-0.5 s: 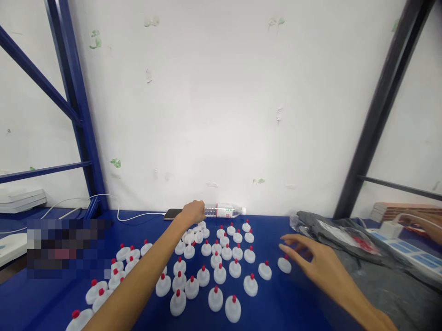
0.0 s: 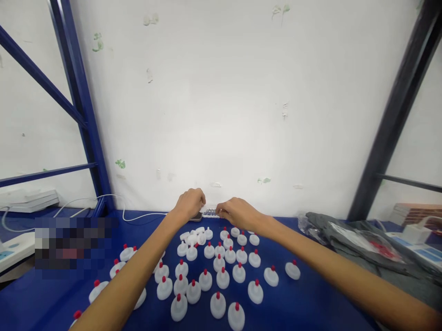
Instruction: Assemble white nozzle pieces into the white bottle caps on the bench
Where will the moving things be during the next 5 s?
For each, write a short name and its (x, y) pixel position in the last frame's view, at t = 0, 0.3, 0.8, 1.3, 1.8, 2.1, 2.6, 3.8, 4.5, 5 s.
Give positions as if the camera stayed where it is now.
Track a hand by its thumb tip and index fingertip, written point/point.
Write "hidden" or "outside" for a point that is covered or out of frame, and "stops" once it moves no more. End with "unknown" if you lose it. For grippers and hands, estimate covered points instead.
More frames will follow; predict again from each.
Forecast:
white bottle cap: (203, 208) (182, 217) (154, 258) (165, 263) (175, 265) (175, 267) (269, 226) hidden (277, 242) (277, 242)
white bottle cap: hidden hidden hidden hidden hidden hidden (194, 239) (193, 235) (162, 251) (166, 252)
left hand: (207, 204)/(204, 200) (181, 211)/(186, 213) (163, 250)/(168, 249) (166, 266)/(174, 248) (180, 268)/(173, 229) (184, 267)/(171, 226) (159, 254)/(164, 242) (170, 253)/(170, 229) (171, 252)/(171, 242) (173, 254)/(173, 243)
right hand: (220, 216)/(217, 216) (203, 228)/(200, 221) (200, 231)/(199, 226) (187, 225)/(187, 226) (169, 255)/(168, 254) (172, 260)/(172, 253) (268, 221)/(269, 223) (193, 232)/(194, 232) (207, 229)/(206, 221) (206, 230)/(205, 223)

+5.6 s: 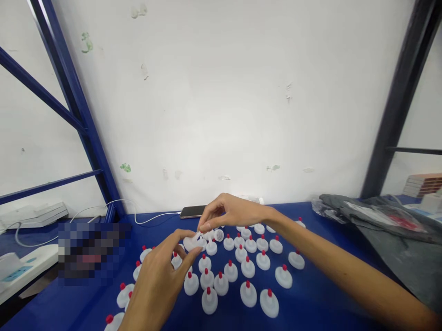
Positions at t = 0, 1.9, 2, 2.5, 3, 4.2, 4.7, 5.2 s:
white bottle cap: (193, 243) (233, 224) (233, 224) hidden hidden hidden hidden hidden
white bottle cap: (223, 225) (223, 225) (223, 225) (222, 224) (200, 232) (175, 242) (187, 245) (188, 246)
right hand: (204, 233)/(200, 234) (227, 221)/(226, 217) (225, 218)/(225, 215) (222, 229)/(218, 225) (204, 226)/(191, 213) (207, 223)/(206, 217) (189, 237)/(189, 236) (187, 239)/(186, 240)

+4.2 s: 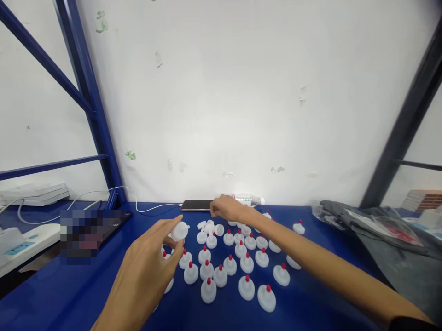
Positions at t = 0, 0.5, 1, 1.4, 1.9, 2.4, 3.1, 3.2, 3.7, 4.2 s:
white bottle cap: (180, 231) (191, 235) (193, 236) (195, 235) (223, 216) hidden hidden hidden hidden hidden
white bottle cap: (219, 230) (219, 230) (219, 230) (219, 230) (219, 230) (220, 230) (201, 238) (195, 235) (188, 233) (193, 238)
left hand: (181, 236)/(184, 217) (194, 239)/(195, 223) (199, 240)/(199, 228) (199, 239)/(198, 224) (194, 234)/(192, 220) (188, 237)/(187, 217) (211, 240)/(208, 226) (209, 238)/(205, 228) (202, 232)/(190, 221) (202, 239)/(193, 228)
right hand: (209, 217)/(208, 211) (198, 227)/(197, 226) (195, 228)/(194, 229) (198, 230)/(193, 229) (219, 213)/(218, 211) (214, 225)/(218, 222) (205, 239)/(189, 220) (204, 227)/(190, 218) (215, 229)/(216, 227) (217, 231)/(215, 224)

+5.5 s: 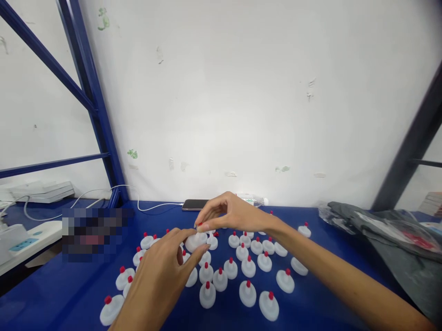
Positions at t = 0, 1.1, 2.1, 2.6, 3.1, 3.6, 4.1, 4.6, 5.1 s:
white bottle cap: (196, 241) (227, 230) hidden hidden hidden hidden hidden hidden hidden
white bottle cap: (210, 228) (210, 228) (210, 228) (210, 229) (210, 231) (211, 232) (207, 233) stops
small red nozzle tip: hidden hidden (217, 229) (196, 230) (187, 223) (193, 228) (198, 230) (200, 231) (198, 228)
left hand: (204, 241)/(197, 234) (196, 234)/(196, 230) (195, 238)/(197, 239) (199, 234)/(200, 229) (186, 227)/(189, 222) (191, 230)/(194, 228) (200, 233)/(201, 227) (204, 235)/(201, 230) (202, 233)/(197, 227)
right hand: (202, 231)/(196, 227) (228, 231)/(228, 227) (215, 235)/(219, 232) (197, 236)/(197, 238) (209, 238)/(208, 234) (212, 229)/(214, 227) (204, 243)/(196, 227) (205, 249)/(194, 228) (206, 245)/(192, 220)

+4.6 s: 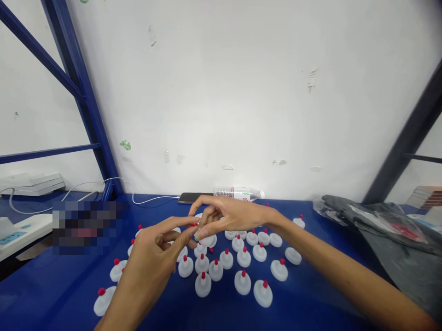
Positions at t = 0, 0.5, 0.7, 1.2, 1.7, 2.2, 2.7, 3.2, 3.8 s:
white bottle cap: (202, 226) (200, 227) (199, 229) (205, 223) (223, 227) hidden hidden hidden hidden
white bottle cap: (208, 237) (208, 237) (208, 237) (208, 237) (208, 237) (209, 240) (198, 230) (184, 221) (185, 227)
small red nozzle tip: (195, 223) (193, 220) (191, 221) (198, 216) (222, 209) hidden hidden hidden hidden
left hand: (199, 227)/(196, 223) (197, 225)/(192, 220) (197, 225)/(190, 215) (192, 215)/(176, 203) (183, 215)/(178, 208) (180, 216)/(178, 209) (197, 226)/(193, 213) (195, 225)/(186, 212) (196, 227)/(189, 216)
right hand: (200, 241)/(189, 220) (201, 237)/(187, 212) (202, 243)/(184, 211) (206, 237)/(194, 217) (221, 248)/(216, 235) (209, 242)/(212, 229) (202, 230)/(196, 210) (208, 231)/(208, 235) (216, 243)/(214, 249)

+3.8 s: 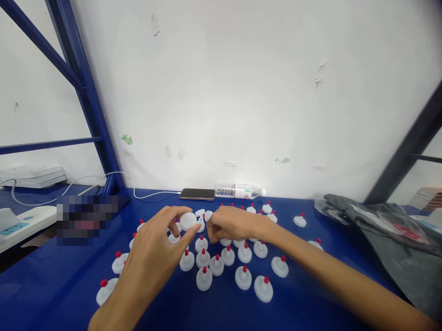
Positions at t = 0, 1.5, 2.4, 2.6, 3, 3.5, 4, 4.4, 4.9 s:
white bottle cap: (189, 221) (192, 223) (212, 235) stops
white bottle cap: (209, 216) (209, 216) (209, 216) (209, 216) (209, 216) (210, 213) (196, 222) (186, 220) (186, 222)
left hand: (198, 222)/(191, 211) (199, 225)/(196, 214) (184, 217)/(185, 214) (184, 217)/(186, 215) (185, 219)/(187, 216) (193, 221)/(191, 212) (197, 228)/(198, 215) (189, 226)/(186, 214) (193, 225)/(190, 213)
right hand: (217, 238)/(215, 244) (197, 212)/(196, 220) (206, 228)/(212, 237) (207, 227)/(212, 234) (209, 217)/(205, 209) (209, 218)/(207, 209) (202, 206)/(197, 205) (211, 227)/(209, 227) (206, 208)/(203, 212)

